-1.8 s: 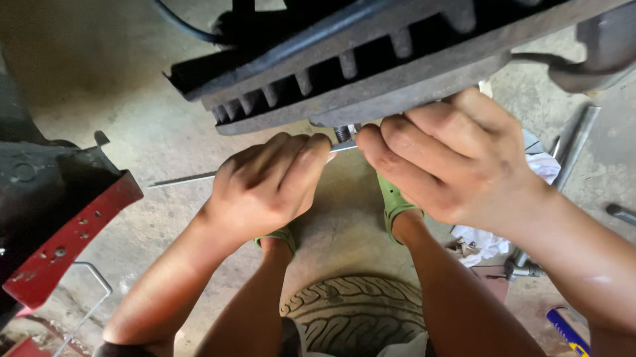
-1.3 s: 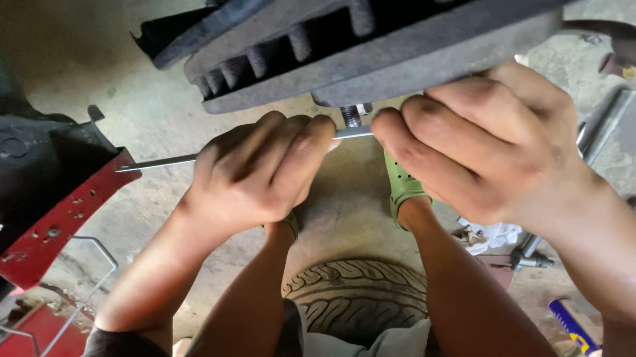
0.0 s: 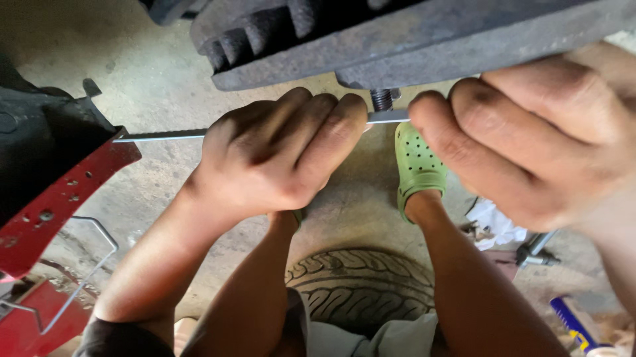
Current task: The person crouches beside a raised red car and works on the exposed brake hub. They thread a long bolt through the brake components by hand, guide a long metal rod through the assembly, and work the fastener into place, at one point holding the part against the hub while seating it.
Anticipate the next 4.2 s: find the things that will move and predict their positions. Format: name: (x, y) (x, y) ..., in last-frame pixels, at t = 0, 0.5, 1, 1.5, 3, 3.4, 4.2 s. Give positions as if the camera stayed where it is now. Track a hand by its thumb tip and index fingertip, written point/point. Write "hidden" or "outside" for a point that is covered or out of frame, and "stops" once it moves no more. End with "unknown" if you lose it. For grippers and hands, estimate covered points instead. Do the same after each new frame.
thin metal hacksaw blade: (313, 123) (310, 122) (310, 119) (311, 116) (294, 141) (296, 169) (319, 169)
left hand: (325, 105)/(342, 97) (318, 107)/(339, 96) (316, 108)/(338, 92) (320, 114)/(346, 96) (306, 143)/(313, 132) (334, 180)/(329, 174) (332, 178)/(328, 170)
right hand: (443, 104)/(426, 96) (451, 97)/(426, 86) (467, 112)/(440, 84) (478, 114)/(445, 99) (422, 120)/(422, 109) (392, 189)/(402, 170) (359, 145)/(376, 126)

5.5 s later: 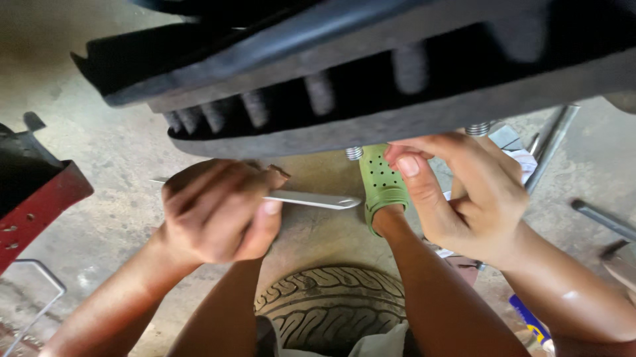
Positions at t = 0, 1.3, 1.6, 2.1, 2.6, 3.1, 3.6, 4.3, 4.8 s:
thin metal hacksaw blade: (258, 192) (236, 173) (222, 182) (184, 205) (192, 195) (189, 190) (189, 187) (193, 204) (189, 213)
left hand: (265, 190)/(264, 177) (247, 168)/(246, 149) (264, 178)/(266, 163) (282, 182)/(294, 159) (280, 159)/(288, 142) (272, 157)/(292, 139) (261, 158)/(291, 136) (298, 151)/(300, 134) (287, 167)/(306, 129)
right hand: (407, 158)/(406, 146) (369, 171)/(354, 149) (397, 156)/(394, 138) (386, 155)/(375, 147) (399, 140)/(381, 130) (402, 132)/(377, 117) (406, 129)/(380, 125) (393, 135)/(374, 123) (383, 128)/(367, 121)

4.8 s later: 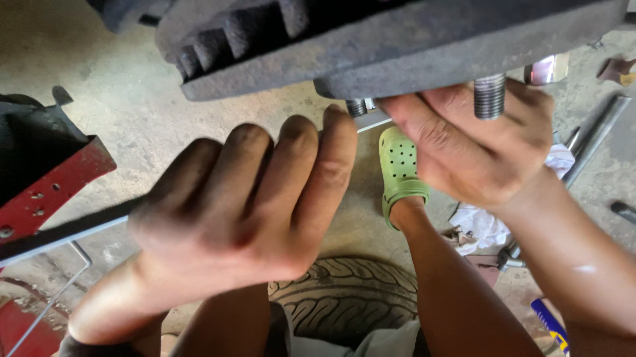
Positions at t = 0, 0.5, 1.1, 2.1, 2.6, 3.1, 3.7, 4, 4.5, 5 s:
thin metal hacksaw blade: (204, 185) (214, 176) (197, 159) (203, 149) (201, 133) (209, 139) (212, 160) (217, 158) (227, 161) (242, 144)
left hand: (304, 141)/(326, 99) (302, 132)/(328, 92) (286, 147)/(315, 106) (279, 147)/(301, 106) (275, 147)/(304, 107) (283, 151)/(316, 114) (271, 163)/(299, 123) (267, 164)/(299, 118) (265, 155)/(304, 113) (278, 149)/(316, 112)
right hand: (408, 107)/(392, 96) (425, 106)/(401, 93) (424, 95)/(387, 94) (429, 93)/(392, 94) (441, 99)/(396, 95) (440, 96)/(404, 87) (418, 107)/(390, 85) (421, 104)/(394, 86) (432, 103)/(398, 90) (451, 99)/(411, 91)

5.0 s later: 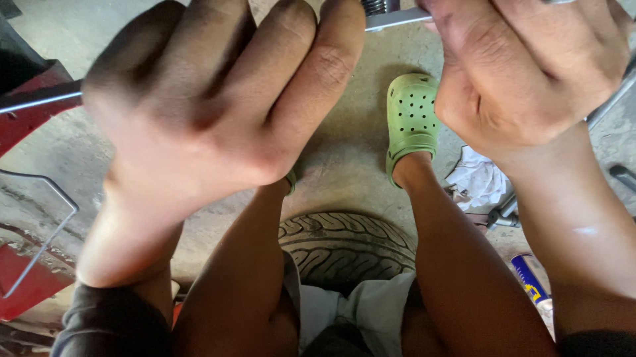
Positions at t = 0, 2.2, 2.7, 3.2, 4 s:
thin metal hacksaw blade: (219, 58) (231, 63) (231, 65) (231, 67) (209, 76)
left hand: (264, 66)/(312, 11) (297, 104)/(334, 77) (292, 100)/(324, 76) (277, 91)/(304, 63) (268, 70)/(292, 37)

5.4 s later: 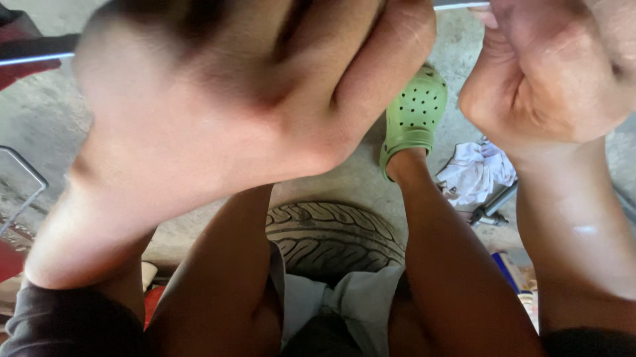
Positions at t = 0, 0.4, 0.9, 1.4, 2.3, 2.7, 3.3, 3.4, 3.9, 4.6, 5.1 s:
thin metal hacksaw blade: (248, 25) (236, 15) (236, 18) (235, 21) (229, 105) (212, 92) (224, 96) (218, 94) (199, 83) (231, 23) (241, 11)
left hand: (321, 66)/(341, 42) (314, 69)/(333, 46) (325, 72)/(344, 50) (316, 72)/(335, 50) (332, 88)/(338, 68) (308, 102)/(317, 82) (311, 105)/(324, 83) (311, 105)/(323, 84) (318, 81)/(327, 58) (284, 50)/outside (290, 87)/(328, 38)
right hand: (523, 28)/outside (529, 24)/outside (538, 13)/outside (552, 21)/outside (465, 81)/(468, 36) (419, 74)/(448, 9) outside outside/(413, 3) (427, 83)/(449, 51) (501, 44)/outside (525, 44)/(534, 1)

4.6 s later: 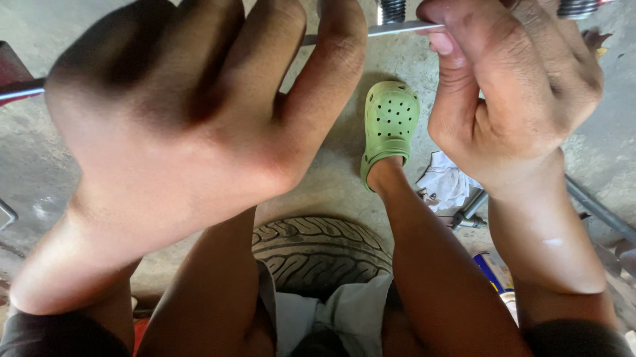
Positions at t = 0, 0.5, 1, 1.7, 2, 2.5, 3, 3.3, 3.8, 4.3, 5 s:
thin metal hacksaw blade: (219, 56) (227, 45) (235, 42) hidden hidden hidden hidden hidden hidden hidden hidden
left hand: (268, 78)/(301, 21) (275, 110)/(307, 66) (287, 125)/(317, 93) (300, 154)/(329, 137) (309, 156)/(336, 141) (311, 155)/(335, 140) (310, 153)/(333, 138) (316, 149)/(338, 133) (312, 145)/(332, 127) (314, 147)/(332, 128) (325, 149)/(342, 133)
right hand: (454, 66)/(464, 30) (473, 66)/(476, 31) (480, 66)/(471, 35) (486, 57)/(462, 32) (493, 54)/(460, 31) (498, 58)/(467, 29) (499, 58)/(466, 30) (499, 55)/(470, 28) (499, 48)/(466, 22) (499, 53)/(474, 27) (500, 60)/(481, 36)

